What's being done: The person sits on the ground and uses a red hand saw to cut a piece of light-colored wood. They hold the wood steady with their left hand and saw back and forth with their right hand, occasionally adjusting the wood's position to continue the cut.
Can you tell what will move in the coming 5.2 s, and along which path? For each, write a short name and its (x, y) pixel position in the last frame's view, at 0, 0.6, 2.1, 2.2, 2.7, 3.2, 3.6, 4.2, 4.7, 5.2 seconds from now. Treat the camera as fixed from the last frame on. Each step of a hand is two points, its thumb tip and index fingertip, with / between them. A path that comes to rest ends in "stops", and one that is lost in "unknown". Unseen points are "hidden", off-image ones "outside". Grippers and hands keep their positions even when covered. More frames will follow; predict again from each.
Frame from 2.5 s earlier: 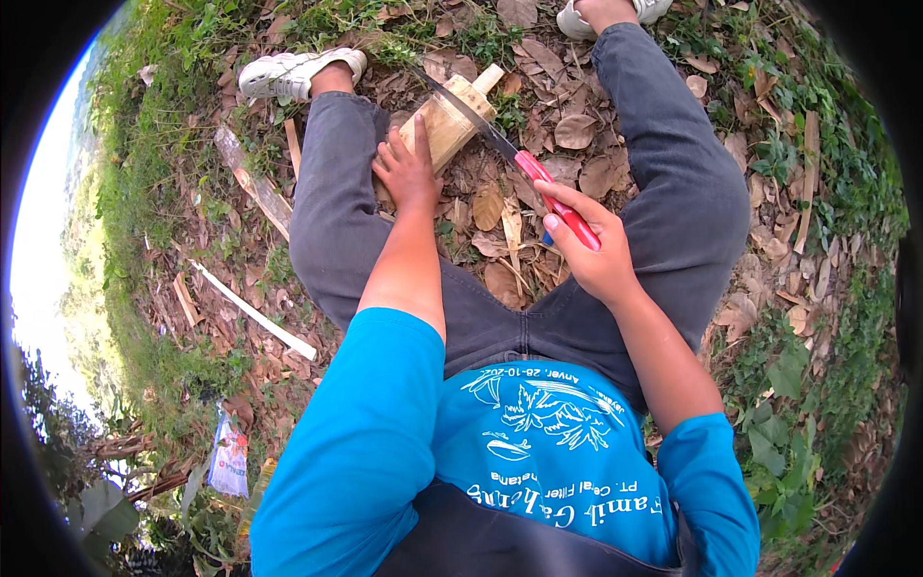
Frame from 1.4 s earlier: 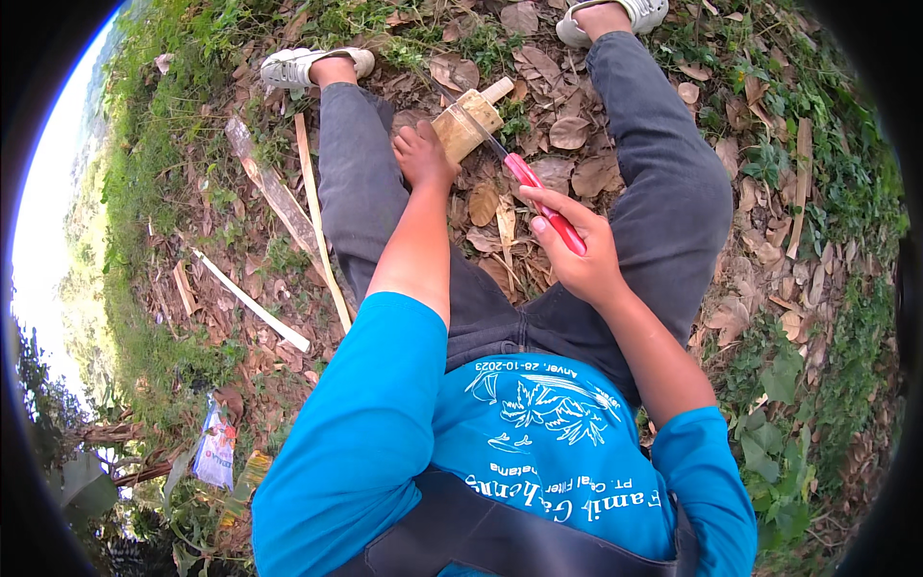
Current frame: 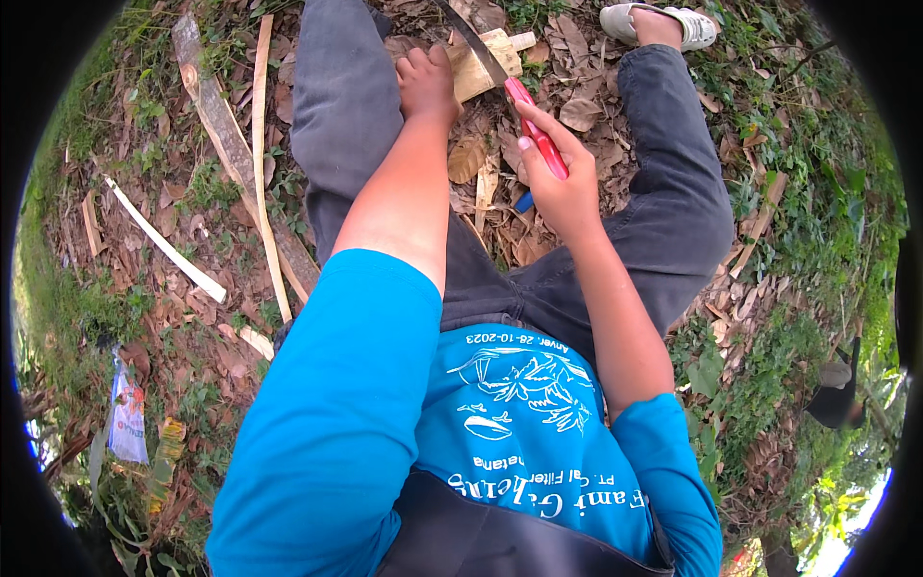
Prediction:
red-handled hand saw: (509, 85) (486, 141) (583, 141) (554, 119) (527, 121) (508, 64) (538, 130) (490, 76) (543, 112) (540, 127)
light-colored wood block: (464, 72) (459, 68) (461, 57) (459, 58) (469, 58) (468, 53) (466, 58) stops
left hand: (453, 100)/(434, 54) (450, 99)/(433, 55) (450, 87)/(433, 34) (451, 88)/(433, 36) (457, 87)/(442, 37) (457, 87)/(434, 36) (458, 87)/(436, 33) (448, 79)/(427, 31) (449, 85)/(426, 34) (444, 73)/(420, 29)
right hand: (526, 147)/(520, 111) (505, 236)/(478, 186) (601, 238)/(626, 179) (572, 193)/(593, 141) (545, 185)/(563, 137) (525, 121)/(539, 84) (559, 198)/(575, 146) (499, 127)/(512, 82) (566, 170)/(574, 117) (556, 192)/(567, 142)

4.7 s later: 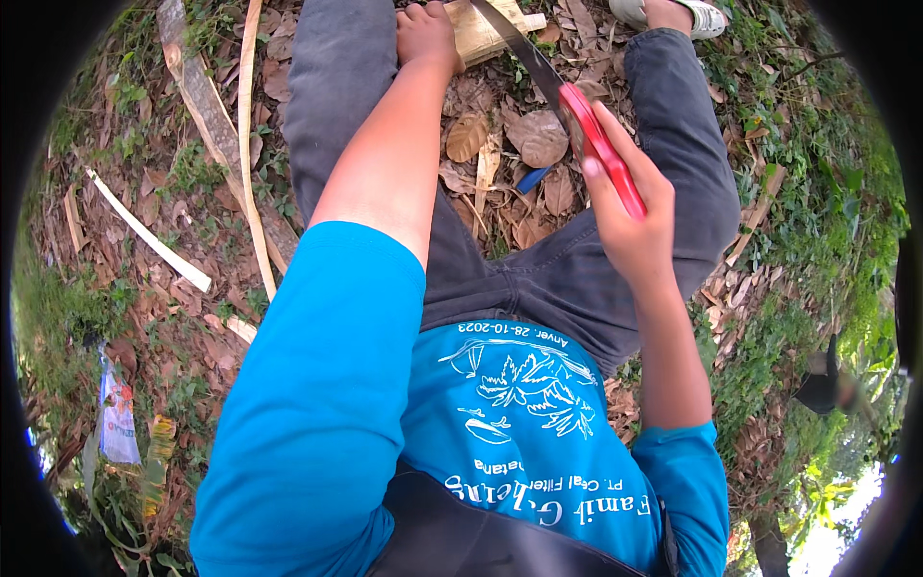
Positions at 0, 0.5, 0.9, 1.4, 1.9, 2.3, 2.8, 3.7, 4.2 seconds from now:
red-handled hand saw: (565, 92) (557, 108) (638, 103) (613, 140) (616, 141) (596, 136) (593, 103) (573, 95) (537, 23)
light-colored wood block: (466, 35) (465, 31) (455, 31) (447, 41) (441, 48) (447, 41) (451, 40) (472, 40) (473, 39)
left hand: (451, 61)/(430, 8) (446, 49)/(423, 3) (444, 49)/(419, 4) (452, 65)/(419, 9) (462, 64)/(438, 18) (459, 70)/(445, 6) (444, 61)/(440, 19) (471, 13)/(456, 25) (472, 12)/(458, 24)
right hand: (586, 154)/(598, 100) (571, 176)/(585, 125) (644, 179)/(660, 130) (629, 223)/(641, 167) (627, 222)/(640, 165) (603, 215)/(616, 161) (602, 179)/(616, 126) (586, 177)/(602, 125) (550, 86)/(561, 47)

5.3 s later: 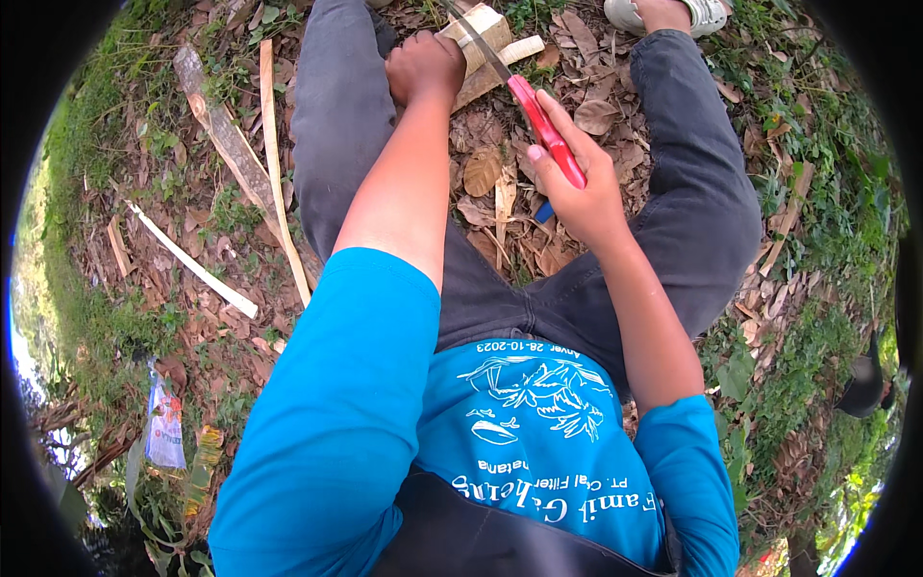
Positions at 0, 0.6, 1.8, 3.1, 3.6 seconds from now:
red-handled hand saw: (512, 81) (605, 89) (568, 102) hidden hidden
light-colored wood block: (456, 55) (439, 64) outside (220, 38) outside
left hand: (437, 36)/(429, 43) (435, 107)/(412, 54) unknown
right hand: (535, 151)/(542, 94) (604, 138)/(620, 94) (563, 151)/(580, 114) unknown

